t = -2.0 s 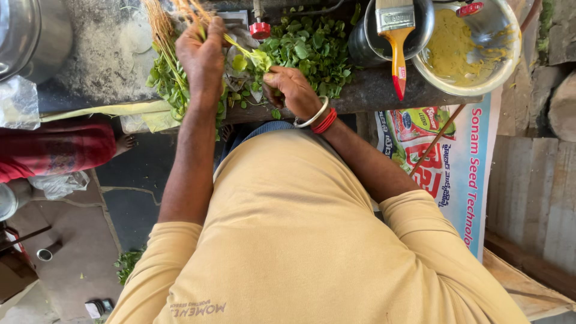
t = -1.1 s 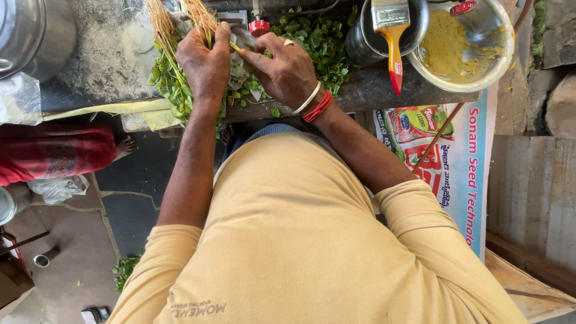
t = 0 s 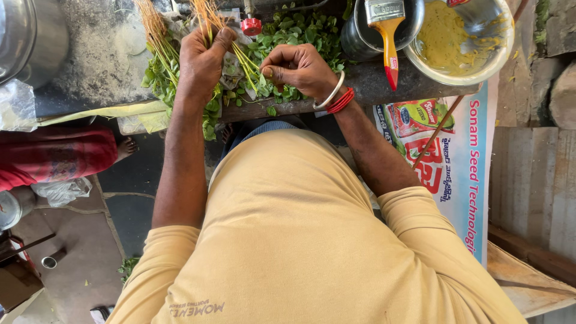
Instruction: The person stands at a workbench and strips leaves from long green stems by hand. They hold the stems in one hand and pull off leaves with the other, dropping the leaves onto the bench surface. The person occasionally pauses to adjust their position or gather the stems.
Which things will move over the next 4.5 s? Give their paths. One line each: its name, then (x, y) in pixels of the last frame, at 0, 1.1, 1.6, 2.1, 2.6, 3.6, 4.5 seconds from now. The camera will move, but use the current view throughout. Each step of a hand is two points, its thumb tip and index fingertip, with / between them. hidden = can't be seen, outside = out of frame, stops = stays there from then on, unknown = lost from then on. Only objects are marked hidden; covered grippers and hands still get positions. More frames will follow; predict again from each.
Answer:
small bunch of stripped stems with roots: (221, 38) (190, 33) (183, 30) (211, 30) (189, 41) (170, 63) (179, 75)
left hand: (227, 31)/(234, 38) (195, 22)/(198, 33) (188, 17)/(190, 35) (213, 18)/(211, 34) (180, 26)/(186, 41) (174, 60)/(178, 71) (190, 70)/(192, 82)
right hand: (268, 73)/(265, 71) (283, 63)/(276, 46) (268, 78)/(266, 76) (263, 79)/(256, 54) (285, 66)/(288, 64) (260, 105)/(260, 100) (246, 106)/(249, 98)

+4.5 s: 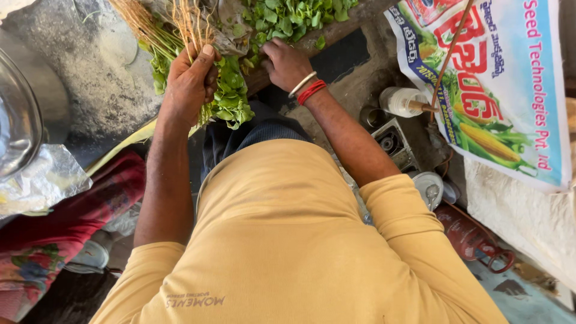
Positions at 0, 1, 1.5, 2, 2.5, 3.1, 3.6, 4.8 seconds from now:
small bunch of stripped stems with roots: (200, 61) (266, 17) (252, 5) outside (186, 42) (371, 122) (373, 164) (363, 251)
left hand: (208, 49)/(215, 62) (293, 4)/(291, 6) (274, 4)/(273, 5) outside (203, 53)/(207, 65) (362, 134)/(352, 139) (367, 170)/(363, 170) (368, 254)/(365, 252)
right hand: (267, 64)/(266, 55) (319, 17)/(307, 2) (304, 13)/(292, 16) outside (330, 44)/(315, 35) (323, 212)/(322, 207) (278, 262)/(275, 257) (280, 259)/(281, 260)

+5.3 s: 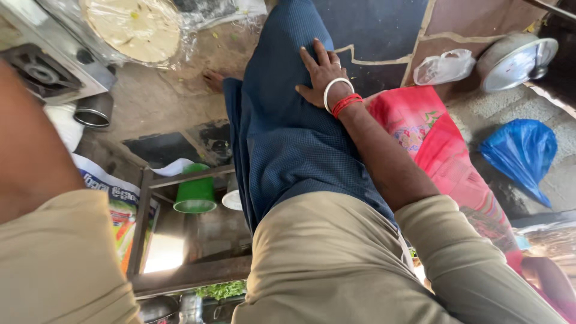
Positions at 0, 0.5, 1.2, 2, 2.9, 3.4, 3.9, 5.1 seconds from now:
right hand: (300, 94)/(303, 51) (296, 75)/(302, 42) (283, 107)/(285, 76) (290, 103)/(299, 74) (291, 109)/(299, 101) unknown

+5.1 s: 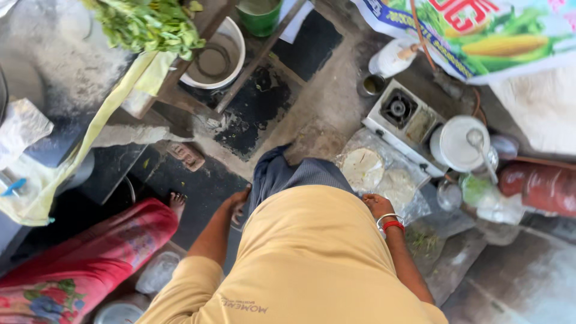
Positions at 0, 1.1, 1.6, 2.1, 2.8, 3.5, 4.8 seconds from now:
large bunch of leafy greens with roots: (144, 18) (144, 18) (144, 21) (143, 13) (143, 21) (137, 13) outside
left hand: (262, 193)/(255, 198) outside/(106, 10) outside outside/(99, 3) (116, 6)/(110, 12) (135, 4)/outside outside
right hand: (361, 193)/(357, 190) outside outside outside outside outside outside

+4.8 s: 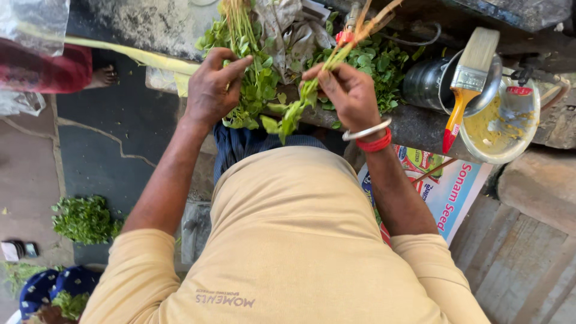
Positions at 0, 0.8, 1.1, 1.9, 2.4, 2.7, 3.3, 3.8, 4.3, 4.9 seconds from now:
large bunch of leafy greens with roots: (245, 67) (260, 64) stops
branching leafy sprig with root: (322, 72) (289, 47) (304, 49) (356, 71) (336, 60) (340, 58) (359, 49) (329, 29) (362, 46) (320, 14)
left hand: (242, 74)/(249, 59) (292, 27)/(298, 27) (306, 31)/(308, 37) (366, 51)/(364, 50) (355, 23)/(351, 32) (351, 6)/(350, 16) outside outside outside/(354, 10) outside
right hand: (320, 77)/(309, 76) (303, 72)/(299, 63) (330, 75)/(324, 76) (360, 94)/(356, 79) (382, 97)/(371, 100) (386, 85)/(388, 75) (377, 93)/(378, 89) (411, 126)/(416, 115) (385, 95)/(395, 67) (400, 113)/(395, 114)

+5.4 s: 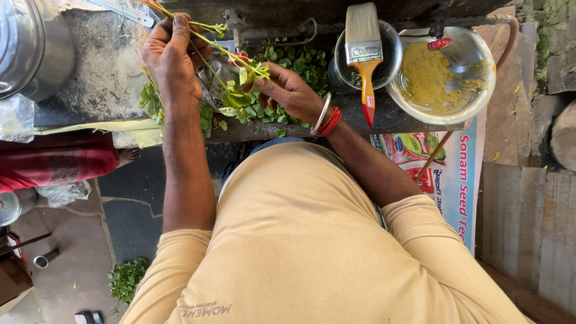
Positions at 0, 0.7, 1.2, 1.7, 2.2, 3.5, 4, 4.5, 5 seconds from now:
branching leafy sprig with root: (214, 45) (216, 42) (204, 41) (219, 42) (229, 41) (209, 46) (224, 40) (213, 45) (210, 50)
left hand: (179, 19)/(186, 22) (179, 16)/(186, 24) (159, 9)/(170, 14) (182, 9)/(188, 9) (197, 9)/(206, 17) (170, 14)/(176, 19) (182, 15)/(188, 15) (173, 9)/(177, 11) (162, 11)/(165, 17)
right hand: (263, 81)/(253, 77) (266, 83)/(263, 60) (289, 67)/(279, 54) (270, 74)/(258, 70) (276, 68)/(273, 66) (278, 87)/(271, 73) (259, 88)/(253, 90) (270, 76)/(261, 58) (270, 87)/(262, 85)

